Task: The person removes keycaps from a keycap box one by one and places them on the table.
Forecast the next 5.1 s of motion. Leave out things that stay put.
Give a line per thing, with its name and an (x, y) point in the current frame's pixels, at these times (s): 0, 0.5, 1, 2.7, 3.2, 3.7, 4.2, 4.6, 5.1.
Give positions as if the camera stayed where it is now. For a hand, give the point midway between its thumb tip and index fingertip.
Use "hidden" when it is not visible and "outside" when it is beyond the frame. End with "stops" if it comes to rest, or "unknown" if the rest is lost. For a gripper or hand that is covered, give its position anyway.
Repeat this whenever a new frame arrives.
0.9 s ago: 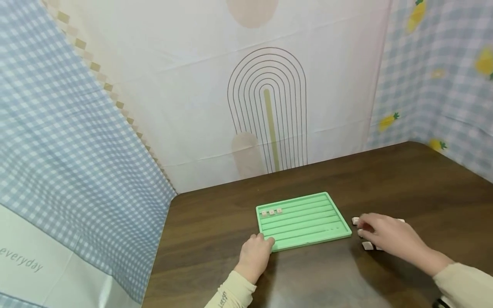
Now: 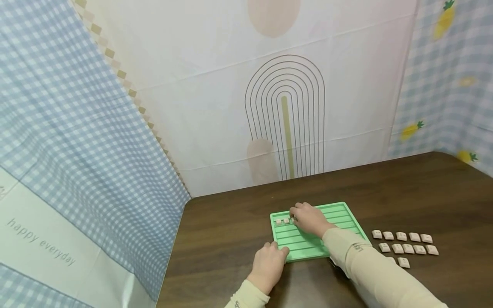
pale pink keycap: hidden hidden (373, 224) (416, 260) stops
pale pink keycap: (286, 221) (286, 221) (286, 221) (286, 221) (286, 221) (297, 215) (409, 235) (430, 261) (429, 262)
right hand: (294, 220) (294, 218) (370, 226) (290, 221) (288, 220) (300, 216) (403, 237) (425, 263) (415, 252)

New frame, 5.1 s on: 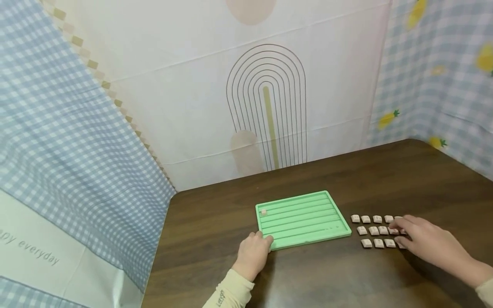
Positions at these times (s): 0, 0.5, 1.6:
right hand: (389, 235) (294, 207) (268, 206)

